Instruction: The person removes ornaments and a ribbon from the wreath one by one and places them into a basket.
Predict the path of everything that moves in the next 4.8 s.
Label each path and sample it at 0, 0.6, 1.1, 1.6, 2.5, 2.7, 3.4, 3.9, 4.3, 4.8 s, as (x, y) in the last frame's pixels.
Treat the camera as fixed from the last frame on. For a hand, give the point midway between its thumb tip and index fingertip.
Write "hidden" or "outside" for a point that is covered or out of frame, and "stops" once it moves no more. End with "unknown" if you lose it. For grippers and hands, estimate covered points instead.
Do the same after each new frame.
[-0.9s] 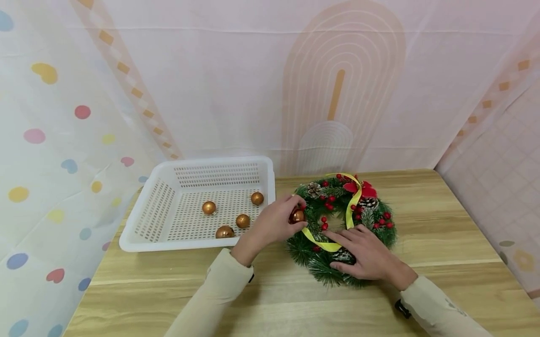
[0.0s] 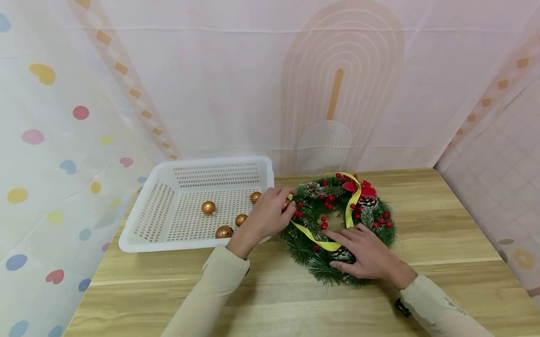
gold ball ornament: (289, 203) (286, 205) (287, 209) (296, 219) (290, 205) (289, 202) (292, 204) (293, 202) (291, 203) (289, 204)
left hand: (283, 198) (285, 204) (285, 209) (289, 218) (284, 203) (284, 199) (291, 201) (288, 199) (287, 203) (289, 204)

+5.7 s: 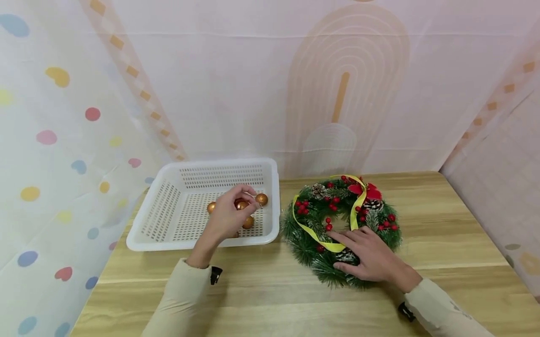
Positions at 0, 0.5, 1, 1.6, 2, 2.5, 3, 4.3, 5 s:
gold ball ornament: (241, 204) (223, 209) (224, 211) (253, 230) stops
yellow ribbon: (329, 246) (329, 246) (329, 246) (329, 246) (329, 246) (329, 246) (329, 246) (335, 245) (339, 236)
left hand: (246, 201) (228, 204) (228, 207) (243, 205) (265, 211) (267, 212) (267, 212) (332, 235) (330, 232)

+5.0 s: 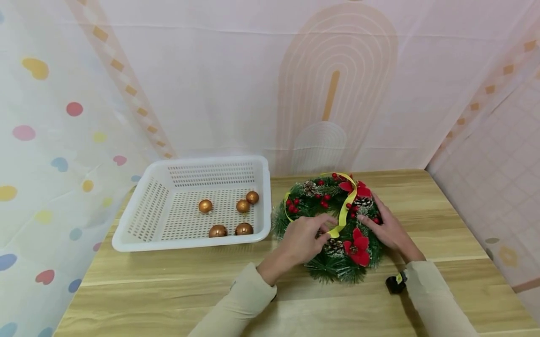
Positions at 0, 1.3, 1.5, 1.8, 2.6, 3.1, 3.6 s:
yellow ribbon: (330, 233) (301, 184) (289, 173) (291, 161) (271, 146) (260, 144) hidden
left hand: (321, 229) (293, 184) (281, 175) (281, 163) (264, 147) (255, 143) unknown

